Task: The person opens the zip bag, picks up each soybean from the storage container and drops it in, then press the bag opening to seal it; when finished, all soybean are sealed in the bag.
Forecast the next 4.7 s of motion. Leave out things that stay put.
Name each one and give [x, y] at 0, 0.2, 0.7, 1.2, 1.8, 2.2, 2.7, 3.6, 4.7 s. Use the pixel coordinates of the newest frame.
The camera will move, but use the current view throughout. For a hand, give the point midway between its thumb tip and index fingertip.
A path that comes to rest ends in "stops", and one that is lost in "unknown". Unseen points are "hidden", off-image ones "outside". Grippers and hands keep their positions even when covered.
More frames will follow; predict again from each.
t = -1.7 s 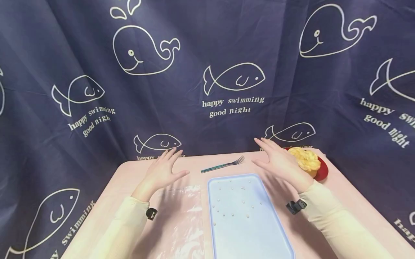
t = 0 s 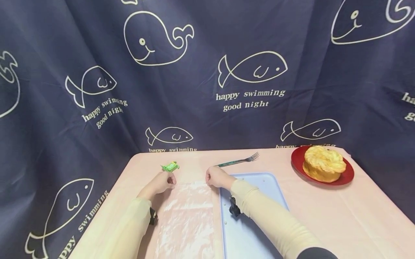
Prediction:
clear plastic zip bag: [187, 221] [185, 221] [184, 218] [184, 219] [188, 223] [195, 223] [199, 223] [198, 220] [198, 214]
left hand: [178, 186] [177, 186] [174, 182] [173, 183] [186, 183] [195, 184] [194, 187] [194, 193] [189, 187]
right hand: [212, 184] [212, 182] [209, 178] [193, 183] [199, 184] [199, 184] [200, 183] [202, 178] [203, 178]

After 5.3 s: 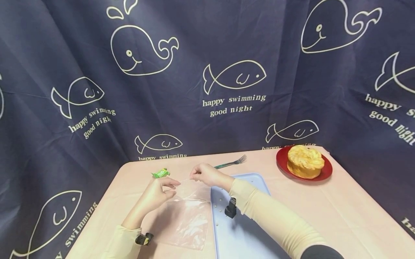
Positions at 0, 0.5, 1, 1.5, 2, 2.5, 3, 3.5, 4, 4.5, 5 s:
soybean: hidden hidden [222, 189] [220, 189] [216, 181] [193, 176] [187, 181] hidden hidden hidden hidden
soybean: hidden hidden hidden hidden hidden hidden hidden [233, 190] [233, 190] [232, 189] [228, 180]
right hand: [194, 179] [200, 176] [225, 183] [225, 190] [220, 183] [197, 176] [193, 183] [210, 173] [232, 184] [238, 191] [232, 182]

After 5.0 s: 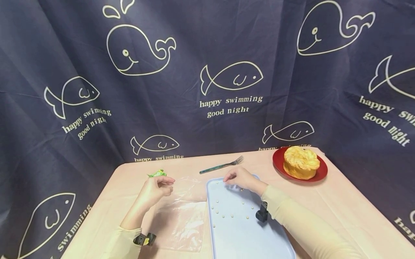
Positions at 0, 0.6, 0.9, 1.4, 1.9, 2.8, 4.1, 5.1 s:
soybean: [225, 181] [197, 174] [190, 179] hidden hidden hidden hidden hidden
soybean: [217, 183] [217, 183] [217, 183] [217, 183] [217, 183] [216, 184] [199, 173] hidden
right hand: [229, 183] [200, 174] [194, 180] [204, 171] [220, 178] [220, 184] [202, 174] [232, 180]

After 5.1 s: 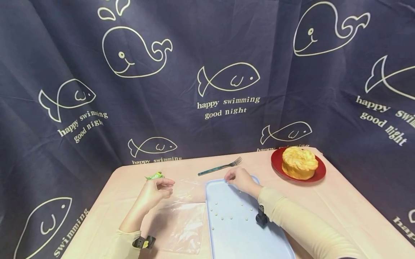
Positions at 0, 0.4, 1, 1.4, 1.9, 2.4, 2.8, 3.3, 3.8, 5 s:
soybean: [228, 183] [227, 184] [218, 175] [203, 177] [194, 185] hidden hidden hidden hidden hidden
soybean: hidden hidden hidden hidden hidden hidden [241, 192] [241, 192] [241, 192] [197, 182]
right hand: [231, 182] [231, 184] [222, 176] [207, 177] [198, 186] [214, 177] [235, 178] [246, 191] [246, 194] [201, 181]

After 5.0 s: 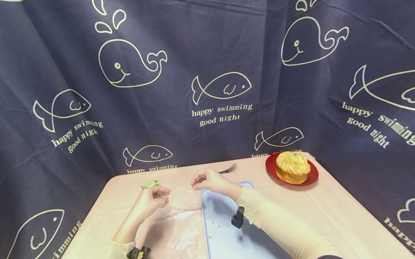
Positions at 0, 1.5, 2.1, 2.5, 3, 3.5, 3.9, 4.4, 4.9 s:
soybean: hidden [242, 188] [242, 189] [235, 183] [206, 181] [189, 190] hidden hidden hidden
right hand: [196, 187] [242, 185] [247, 190] [239, 184] [210, 183] [193, 191] [191, 194] [210, 184] [235, 192]

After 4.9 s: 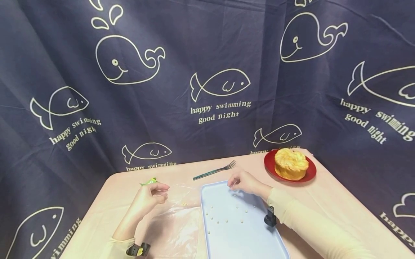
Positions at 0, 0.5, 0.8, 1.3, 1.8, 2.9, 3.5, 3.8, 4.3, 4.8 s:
soybean: [233, 194] [233, 194] [234, 194] [218, 179] [190, 185] hidden hidden hidden hidden hidden
soybean: [211, 207] [211, 207] [211, 207] [211, 207] [211, 207] [211, 207] [211, 207] [210, 206] [209, 200] [196, 180]
right hand: [234, 189] [239, 196] [238, 194] [222, 181] [193, 186] [215, 198] [216, 208] [216, 207] [214, 201] [200, 181]

